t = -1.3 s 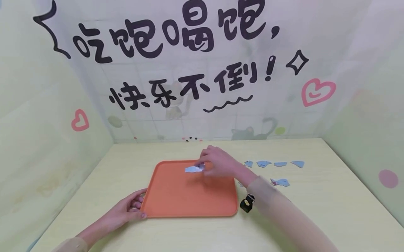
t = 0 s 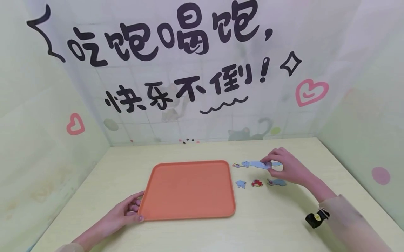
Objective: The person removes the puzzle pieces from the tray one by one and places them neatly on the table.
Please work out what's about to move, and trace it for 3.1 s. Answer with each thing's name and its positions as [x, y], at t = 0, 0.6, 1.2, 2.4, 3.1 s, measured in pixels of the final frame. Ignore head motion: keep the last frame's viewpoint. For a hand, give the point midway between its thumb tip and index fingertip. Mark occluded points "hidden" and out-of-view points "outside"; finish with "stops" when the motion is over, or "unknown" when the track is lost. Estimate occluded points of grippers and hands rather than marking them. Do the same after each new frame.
light blue puzzle piece: [259, 165] [288, 173] [297, 177] [298, 180] [299, 180]
right hand: [258, 166] [285, 173] [293, 176] stops

